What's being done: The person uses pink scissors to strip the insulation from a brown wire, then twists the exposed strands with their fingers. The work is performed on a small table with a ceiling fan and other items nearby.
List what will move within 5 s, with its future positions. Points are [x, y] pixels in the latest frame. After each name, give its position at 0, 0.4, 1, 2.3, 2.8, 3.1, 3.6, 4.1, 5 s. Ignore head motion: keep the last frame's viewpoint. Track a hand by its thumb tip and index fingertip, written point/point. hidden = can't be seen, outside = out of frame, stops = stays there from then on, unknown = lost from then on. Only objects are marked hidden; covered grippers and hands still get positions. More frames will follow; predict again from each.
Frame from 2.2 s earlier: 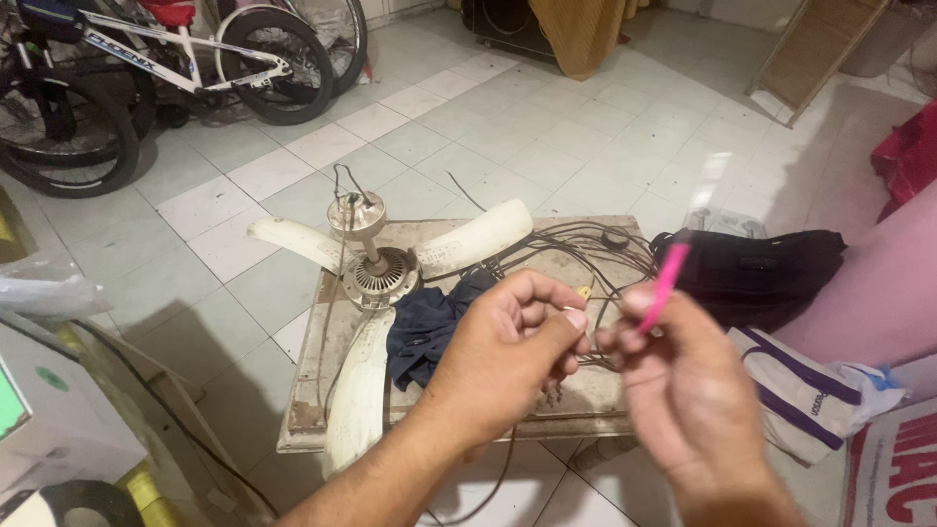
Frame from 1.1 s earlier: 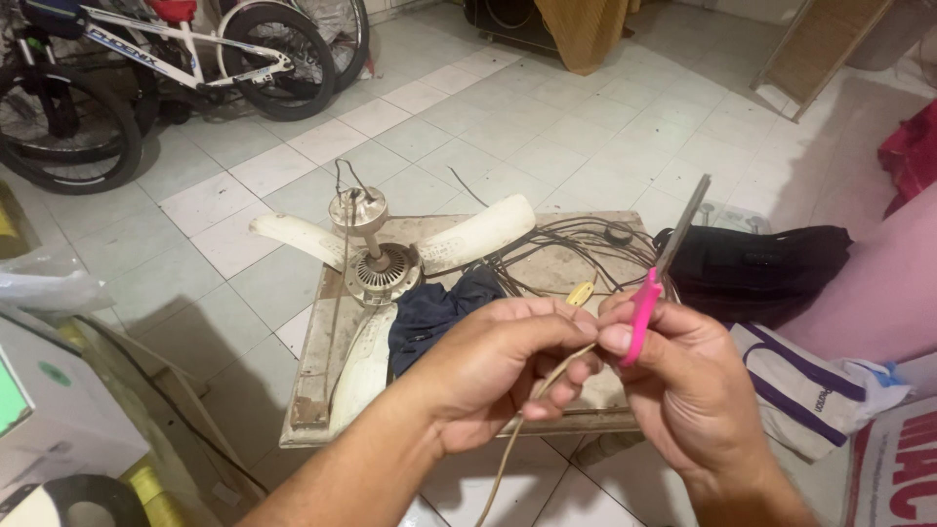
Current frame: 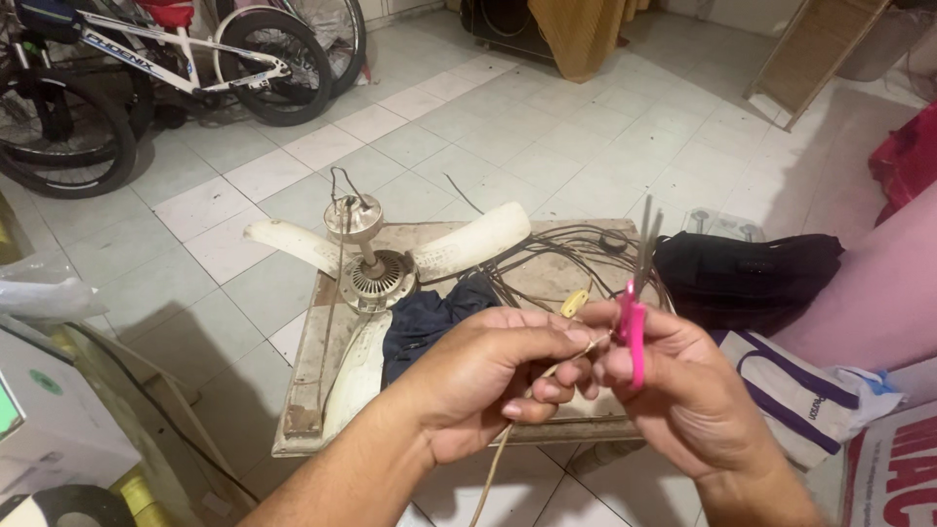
pink-handled scissors: [634, 296] [657, 285] [653, 299] [600, 347] [593, 343] [594, 341] [585, 332] [573, 324] [584, 336]
brown wire: [553, 370] [559, 371] [551, 312] [561, 315] [557, 312] [560, 308] [558, 303] [549, 298] [550, 296]
left hand: [583, 336]/[573, 356] [589, 336]/[594, 355] [566, 298]/[574, 308] [576, 312]/[579, 315] [574, 314]/[575, 316] [578, 307]/[582, 301] [569, 303]/[573, 298] [559, 300]/[563, 290] [559, 296]/[568, 292]
right hand: [622, 356]/[590, 319] [633, 339]/[623, 326] [638, 358]/[616, 347] [589, 416]/[613, 418] [577, 411]/[603, 420] [569, 407]/[589, 420] [564, 404]/[586, 421] [564, 400]/[573, 391] [566, 394]/[565, 424]

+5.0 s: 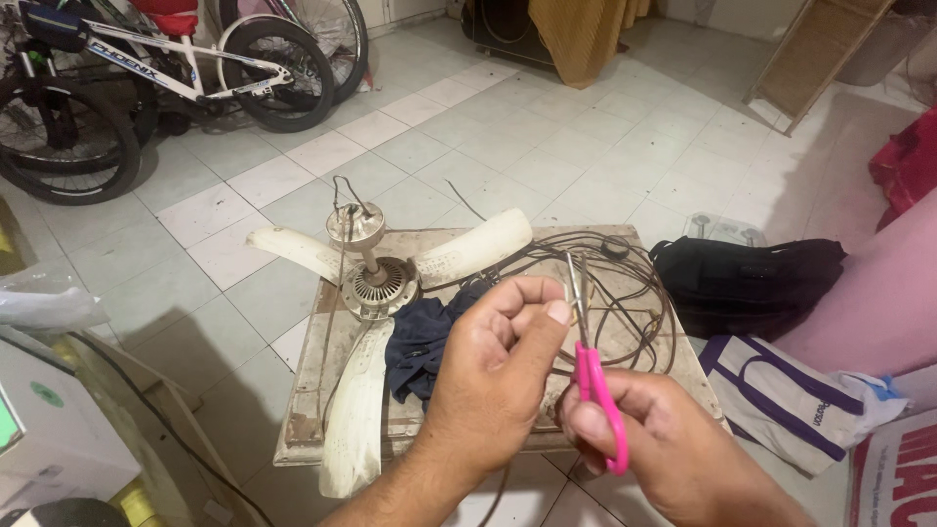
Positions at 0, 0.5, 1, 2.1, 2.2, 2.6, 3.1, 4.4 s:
pink-handled scissors: [586, 351] [589, 354] [583, 347] [617, 267] [623, 262] [613, 264] [643, 254] [600, 344]
brown wire: [552, 312] [559, 315] [557, 320] [568, 320] [570, 320] [564, 318] [577, 322] [569, 322]
left hand: [561, 312]/[570, 308] [566, 318]/[574, 315] [566, 313]/[576, 310] [575, 324]/[578, 323] [582, 330]/[577, 331] [568, 324]/[579, 290] [595, 329]/[589, 310] [583, 330]/[580, 328]
right hand: [568, 411]/[567, 441] [563, 428]/[569, 416] [557, 420]/[595, 402] [603, 311]/[587, 312] [609, 312]/[594, 309] [597, 312]/[581, 320] [619, 306]/[604, 311] [591, 425]/[607, 415]

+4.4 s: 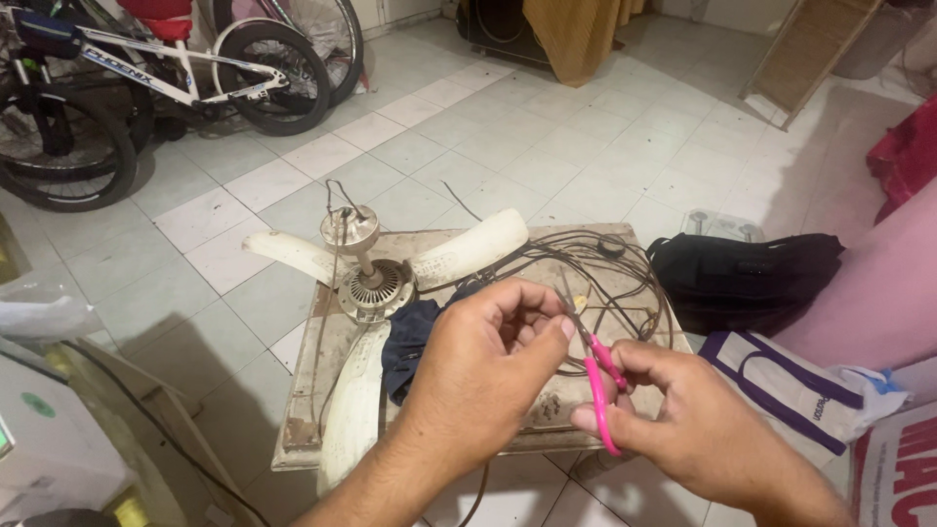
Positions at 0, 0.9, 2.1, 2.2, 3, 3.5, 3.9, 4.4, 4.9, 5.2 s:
pink-handled scissors: [590, 343] [587, 336] [578, 333] [577, 333] [584, 354] [588, 349] [583, 354] [588, 368] [596, 353] [564, 369]
brown wire: [556, 321] [555, 314] [550, 310] [550, 310] [555, 314] [558, 320] [555, 320] [559, 321] [529, 307] [529, 306]
left hand: [570, 329]/[567, 326] [571, 323]/[574, 317] [564, 317]/[564, 311] [563, 319]/[563, 313] [570, 321]/[573, 315] [570, 326]/[574, 325] [568, 327]/[573, 324] [566, 326]/[574, 324] [549, 304]/[551, 307] [541, 308]/[542, 303]
right hand: [582, 423]/[598, 413] [581, 412]/[607, 382] [567, 406]/[589, 371] [563, 406]/[587, 369] [570, 431]/[581, 435] [556, 425]/[599, 393] [555, 423]/[588, 400] [572, 444]/[578, 454] [582, 400]/[606, 433] [572, 406]/[597, 418]

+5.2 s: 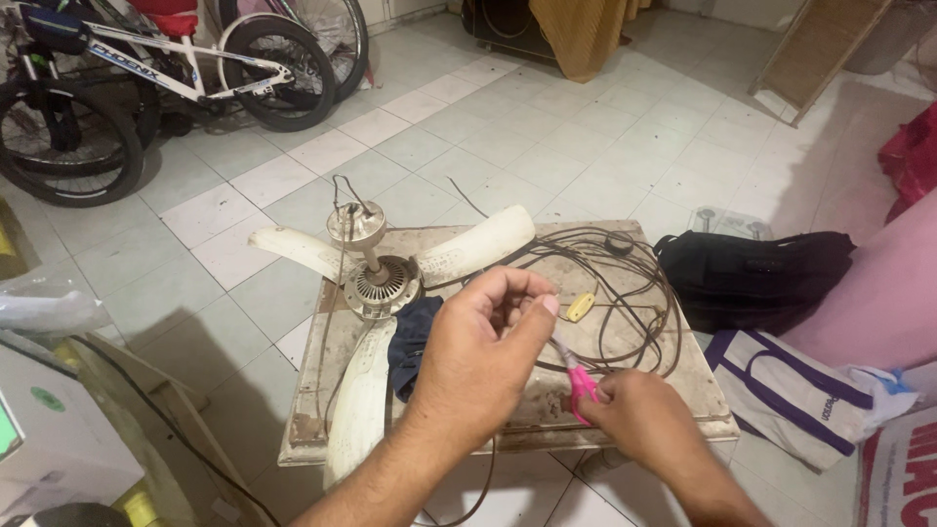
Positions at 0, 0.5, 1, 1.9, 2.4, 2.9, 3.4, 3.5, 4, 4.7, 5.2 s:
pink-handled scissors: [572, 367] [566, 378] [567, 379] [568, 391] stops
brown wire: [539, 303] [545, 310] [562, 321] [579, 326] [574, 332] [590, 357] [583, 365] [583, 366] [579, 343] [584, 342] [577, 323]
left hand: [551, 305]/[552, 301] [557, 314]/[553, 309] [563, 326]/[556, 314] [575, 348]/[577, 332] [589, 342]/[586, 326] [595, 367]/[594, 346] [597, 375]/[595, 372] [599, 378]/[593, 375] [597, 352]/[600, 331] [606, 355]/[600, 324] [594, 334]/[593, 343]
right hand: [580, 405]/[605, 417] [580, 402]/[597, 389] [575, 389]/[580, 386] [606, 338]/[592, 321] [605, 346]/[595, 319] [607, 357]/[607, 347] [618, 381]/[601, 362] [619, 386]/[597, 362] [622, 355]/[629, 325] [624, 357]/[623, 332] [641, 357]/[640, 341]

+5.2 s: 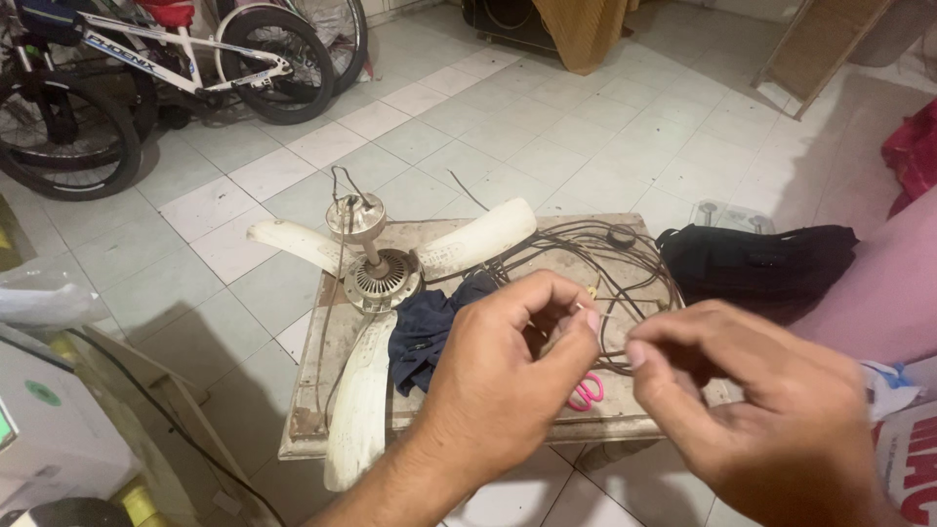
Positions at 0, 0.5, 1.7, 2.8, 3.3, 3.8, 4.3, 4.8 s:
brown wire: [574, 315] [605, 328] [611, 354] [571, 349] [591, 354] [598, 344] [557, 310] [562, 314]
left hand: [591, 326]/[590, 336] [599, 354]/[604, 322] [616, 367]/[613, 340] [601, 347]/[597, 337] [609, 356]/[611, 348] [602, 350]/[606, 349] [568, 317]/[570, 323] [563, 319]/[576, 319]
right hand: [639, 350]/[638, 334] [625, 351]/[618, 323] [627, 360]/[615, 347] [654, 351]/[645, 338] [632, 354]/[626, 339] [638, 348]/[623, 347] [700, 303]/[678, 313] [618, 285]/[606, 288]

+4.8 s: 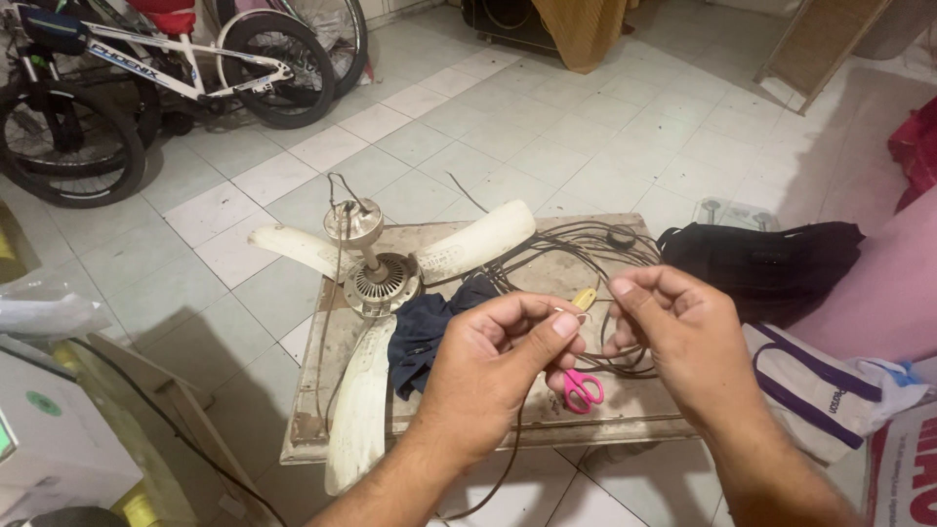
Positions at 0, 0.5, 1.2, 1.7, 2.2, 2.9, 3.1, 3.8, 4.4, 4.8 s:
brown wire: [562, 316] [561, 350] [585, 347] [596, 348] [594, 349] [596, 353] [600, 362] [588, 355] [565, 368] [571, 368]
left hand: [564, 322]/[577, 321] [572, 324]/[590, 329] [593, 340]/[605, 348] [606, 358]/[617, 365] [593, 356]/[601, 358] [591, 351]/[601, 355] [598, 366]/[599, 374] [590, 342]/[608, 349] [582, 334]/[600, 344] [590, 342]/[604, 351]
right hand: [620, 286]/[608, 289] [614, 349]/[605, 297] [623, 376]/[606, 307] [634, 353]/[616, 343] [650, 320]/[632, 313] [631, 358]/[606, 344] [624, 362]/[609, 350] [641, 366]/[634, 339] [603, 372]/[620, 335] [644, 357]/[644, 345]

